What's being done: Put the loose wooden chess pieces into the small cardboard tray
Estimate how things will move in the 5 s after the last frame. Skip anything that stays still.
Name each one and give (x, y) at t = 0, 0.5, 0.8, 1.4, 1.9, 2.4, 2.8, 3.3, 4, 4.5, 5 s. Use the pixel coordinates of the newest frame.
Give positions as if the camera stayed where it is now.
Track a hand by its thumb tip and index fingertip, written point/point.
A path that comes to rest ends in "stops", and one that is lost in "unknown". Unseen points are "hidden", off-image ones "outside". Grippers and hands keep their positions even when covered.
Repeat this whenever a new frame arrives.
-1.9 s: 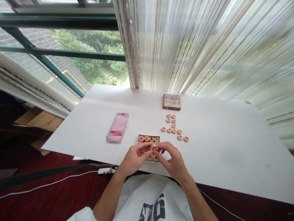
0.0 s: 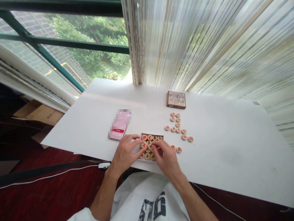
round wooden chess piece with red character: (153, 144) (149, 145) (146, 144) stops
left hand: (143, 148)/(144, 142) (143, 147)/(144, 137) (145, 146)/(148, 137) (143, 142)/(147, 138) (144, 143)/(148, 137) (144, 144)/(147, 137) (143, 143)/(146, 138) stops
right hand: (154, 147)/(151, 146) (152, 149)/(146, 145) (153, 151)/(145, 146) (152, 150)/(144, 144) (155, 148)/(147, 142) (155, 149)/(147, 143) (154, 149)/(146, 141) (152, 150)/(144, 144) stops

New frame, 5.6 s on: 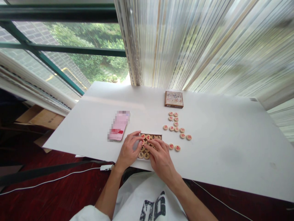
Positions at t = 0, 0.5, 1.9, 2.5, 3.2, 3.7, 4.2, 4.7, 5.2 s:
round wooden chess piece with red character: (189, 137) (189, 137) (189, 137) (189, 137) (189, 138) (176, 141) (163, 143) (165, 140) (157, 138)
left hand: (141, 142)/(144, 138) (141, 142)/(144, 138) (152, 157)/(148, 134) (173, 142)/(176, 134) (187, 147)/(190, 140) (178, 142)/(176, 140) (160, 148)/(162, 139) (143, 142)/(144, 134) (143, 144)/(145, 135)
right hand: (152, 150)/(144, 146) (155, 152)/(147, 148) (193, 145)/(189, 138) (197, 139)/(195, 133) (191, 139)/(191, 136) (178, 147)/(178, 140) (166, 147)/(164, 142) (167, 139)/(166, 137) (156, 141)/(157, 136)

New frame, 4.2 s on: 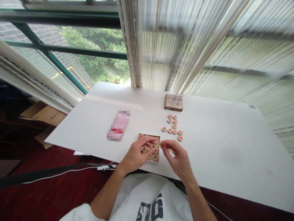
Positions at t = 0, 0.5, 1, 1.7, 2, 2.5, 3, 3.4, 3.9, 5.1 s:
round wooden chess piece with red character: (161, 144) (162, 140) (154, 139) (152, 138) stops
left hand: (157, 148)/(159, 140) (141, 142)/(142, 134) (141, 144)/(144, 135) (141, 144)/(143, 135) (141, 144)/(143, 135) (141, 144)/(143, 135) (141, 144)/(143, 136) (141, 144)/(144, 136) (140, 142)/(143, 138) (138, 141)/(142, 138)
right hand: (163, 147)/(161, 142) (164, 140)/(163, 138) (154, 142)/(155, 137) (154, 140)/(151, 137) (154, 140)/(151, 135) (152, 141)/(150, 136) (152, 141)/(150, 138) (152, 142)/(150, 140) (153, 141)/(150, 139) (161, 136)/(160, 133)

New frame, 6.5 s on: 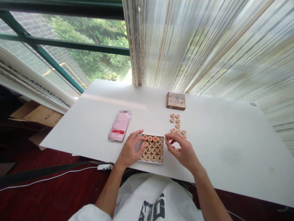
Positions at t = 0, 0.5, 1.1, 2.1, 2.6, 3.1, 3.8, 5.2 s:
round wooden chess piece with red character: (166, 137) (166, 140) (166, 144) (164, 144) (159, 145) (152, 144) stops
right hand: (168, 143)/(165, 137) (168, 146)/(166, 139) (167, 148)/(165, 142) (165, 149)/(163, 140) (161, 147)/(157, 145) (153, 146)/(150, 143) (152, 143)/(153, 147) (152, 147)/(149, 146)

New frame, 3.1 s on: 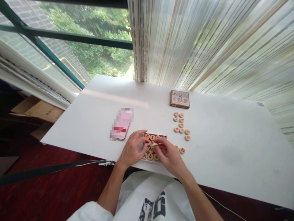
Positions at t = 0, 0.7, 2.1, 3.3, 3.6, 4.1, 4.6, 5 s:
left hand: (146, 144)/(150, 142) (146, 143)/(150, 142) (147, 144)/(150, 141) (147, 145)/(150, 141) (147, 145)/(150, 141) (147, 145)/(150, 141) (147, 141)/(149, 137) (142, 138)/(146, 133)
right hand: (156, 146)/(153, 142) (154, 143)/(155, 146) (154, 147)/(152, 146) (154, 147)/(152, 146) (158, 148)/(156, 146) (160, 146)/(158, 145) (202, 147)/(200, 146) (195, 144)/(195, 141)

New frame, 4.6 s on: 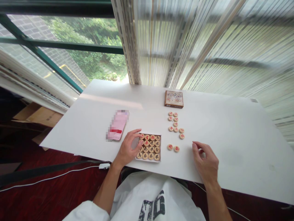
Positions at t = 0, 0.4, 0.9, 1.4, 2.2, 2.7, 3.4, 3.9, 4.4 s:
round wooden chess piece with red character: (181, 136) (181, 136) (182, 136) (181, 138) (160, 148) (160, 150) (160, 151) (158, 153) (154, 152)
left hand: (141, 141)/(143, 137) (136, 138)/(140, 133) (137, 142)/(141, 138) (154, 149)/(158, 147) (159, 148)/(160, 145) (160, 154)/(162, 146) (161, 155)/(162, 147) (157, 159)/(160, 149) (136, 151)/(138, 147)
right hand: (194, 145)/(193, 143) (188, 142)/(189, 139) (182, 140)/(185, 138) (182, 140)/(184, 138) (162, 154)/(161, 150) (163, 155)/(163, 148) (163, 155)/(161, 148) (161, 158)/(159, 150) (156, 155)/(152, 151)

